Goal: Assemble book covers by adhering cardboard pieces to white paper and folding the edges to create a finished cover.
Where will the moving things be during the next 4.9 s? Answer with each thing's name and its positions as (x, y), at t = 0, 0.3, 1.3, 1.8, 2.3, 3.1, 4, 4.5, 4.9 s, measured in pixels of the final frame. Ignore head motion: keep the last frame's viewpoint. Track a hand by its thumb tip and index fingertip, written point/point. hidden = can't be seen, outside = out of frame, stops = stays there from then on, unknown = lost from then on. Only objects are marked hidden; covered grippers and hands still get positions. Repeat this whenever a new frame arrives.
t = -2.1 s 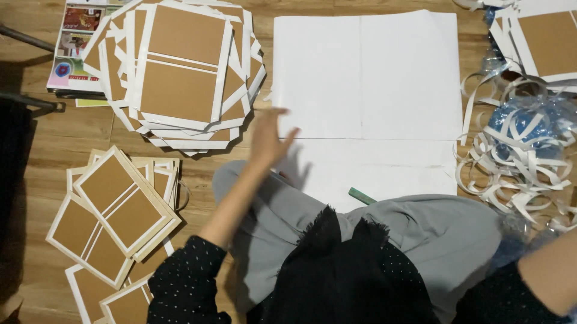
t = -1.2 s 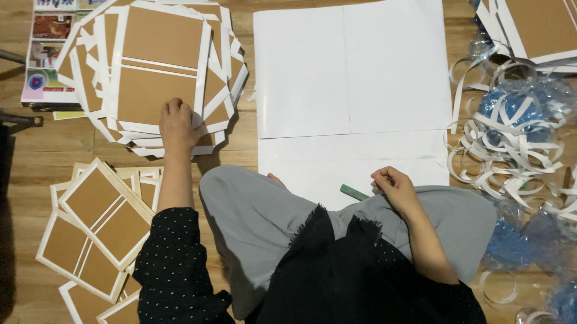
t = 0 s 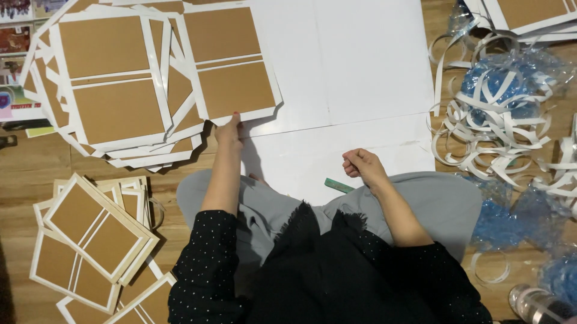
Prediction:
brown cardboard book cover with white paper edges: (229, 61) (287, 73) (327, 134) (328, 145) (319, 143) (317, 139) (326, 141) stops
white tape backing strip: hidden hidden hidden hidden (334, 105) (524, 100) hidden hidden hidden
left hand: (238, 113)/(230, 120) (272, 121)/(268, 127) (277, 111)/(268, 109) (284, 121)/(279, 106) (287, 120)/(283, 102) (271, 121)/(265, 111) (308, 133)/(313, 112) (310, 131)/(320, 118) (311, 139)/(325, 122)
right hand: (349, 154)/(344, 157) (349, 151)/(346, 152) (373, 110)/(365, 100) (301, 111)/(300, 108) (293, 102)/(294, 104) (566, 134)/(547, 122) (342, 135)/(338, 112) (344, 135)/(340, 119) (344, 136)/(340, 124)

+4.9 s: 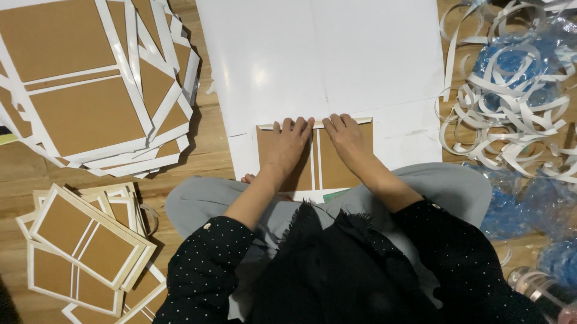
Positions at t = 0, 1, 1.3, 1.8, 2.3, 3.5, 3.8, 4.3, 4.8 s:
brown cardboard book cover with white paper edges: (316, 157) (311, 160) (312, 155) (311, 162) (312, 154) (309, 111) stops
small green creasing tool: (334, 196) (334, 196) (334, 196) (334, 196) (334, 196) (374, 119) (341, 107) (314, 58) (391, 156)
left hand: (296, 144)/(311, 124) (282, 152)/(268, 131) (301, 147)/(304, 122) (262, 164)/(263, 130) (302, 146)/(307, 121) (316, 151)/(322, 100) (307, 151)/(322, 101) (310, 153)/(320, 101) (325, 138)/(358, 119)
right hand: (332, 135)/(327, 123) (349, 142)/(357, 123) (319, 149)/(318, 127) (362, 139)/(362, 121) (335, 144)/(334, 125) (380, 124)/(379, 111) (354, 109)/(349, 106) (334, 60)/(328, 60) (390, 158)/(390, 145)

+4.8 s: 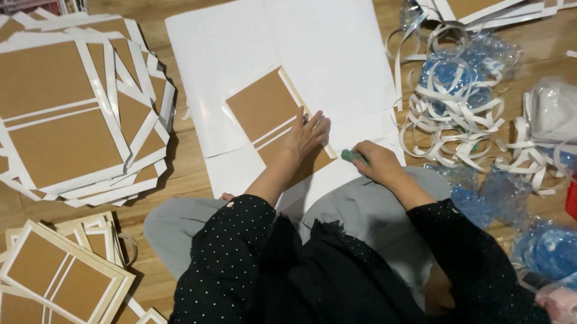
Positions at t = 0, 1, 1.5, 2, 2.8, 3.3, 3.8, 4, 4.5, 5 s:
brown cardboard book cover with white paper edges: (279, 126) (292, 134) (289, 161) (313, 166) (315, 170) (317, 171) (300, 164) (303, 167) stops
small green creasing tool: (350, 156) (381, 136) stops
white tape backing strip: hidden hidden hidden hidden (308, 135) (315, 134) (450, 108) (489, 121) hidden hidden
left hand: (298, 150)/(324, 131) (258, 154)/(248, 153) (239, 144)/(235, 142) (267, 152)/(265, 142) (272, 150)/(269, 140) (272, 154)/(269, 142) (244, 152)/(242, 144) (248, 154)/(247, 142) (268, 159)/(266, 143) (285, 157)/(290, 138)
right hand: (356, 162)/(355, 151) (343, 140)/(345, 133) (338, 151)/(342, 138) (324, 138)/(322, 132) (268, 142)/(269, 144) (267, 142)/(271, 142) (494, 116)/(500, 112) (503, 132)/(503, 121) (325, 158)/(322, 134) (323, 151)/(315, 134)

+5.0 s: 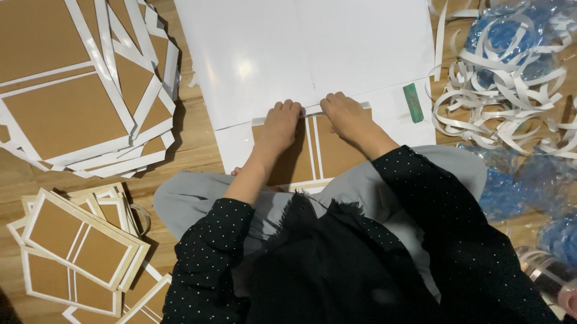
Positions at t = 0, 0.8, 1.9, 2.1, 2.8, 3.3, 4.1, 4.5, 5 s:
brown cardboard book cover with white paper edges: (314, 148) (315, 154) (314, 156) (314, 157) (309, 151) (308, 151) (311, 147) (321, 60) (304, 76)
small green creasing tool: (413, 103) (413, 103) (413, 103) (413, 103) (413, 103) (413, 103) (413, 103) (408, 98) (402, 94)
left hand: (292, 134)/(299, 113) (297, 138)/(302, 122) (309, 153)/(317, 128) (311, 152)/(317, 131) (264, 152)/(255, 128) (293, 147)/(295, 124) (282, 145)/(265, 127) (299, 128)/(282, 96) (313, 137)/(303, 101)
right hand: (335, 129)/(327, 110) (334, 131)/(328, 122) (330, 140)/(323, 123) (331, 142)/(324, 123) (365, 131)/(367, 110) (349, 141)/(343, 118) (348, 110)/(360, 111) (380, 85)/(381, 73) (399, 102)/(408, 93)

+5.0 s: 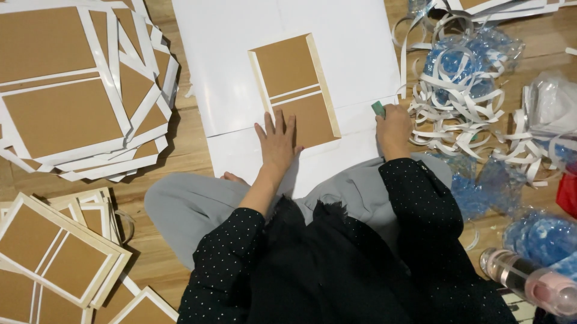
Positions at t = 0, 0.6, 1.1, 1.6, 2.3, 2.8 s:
brown cardboard book cover with white paper edges: (295, 93) (295, 95) (294, 91) (302, 88) (291, 134) (287, 148)
small green creasing tool: (379, 109) (309, 52) (318, 87) (374, 113) (387, 114) (387, 114)
left hand: (302, 147)/(294, 115) (301, 150)/(293, 116) (299, 145)/(292, 111) (293, 144)/(273, 122) (273, 146)/(260, 138) (242, 112)/(238, 103)
right hand: (377, 118)/(383, 110) (317, 63)/(319, 62) (325, 97)/(327, 90) (371, 125)/(371, 112) (324, 168)/(321, 158) (324, 160)/(329, 149)

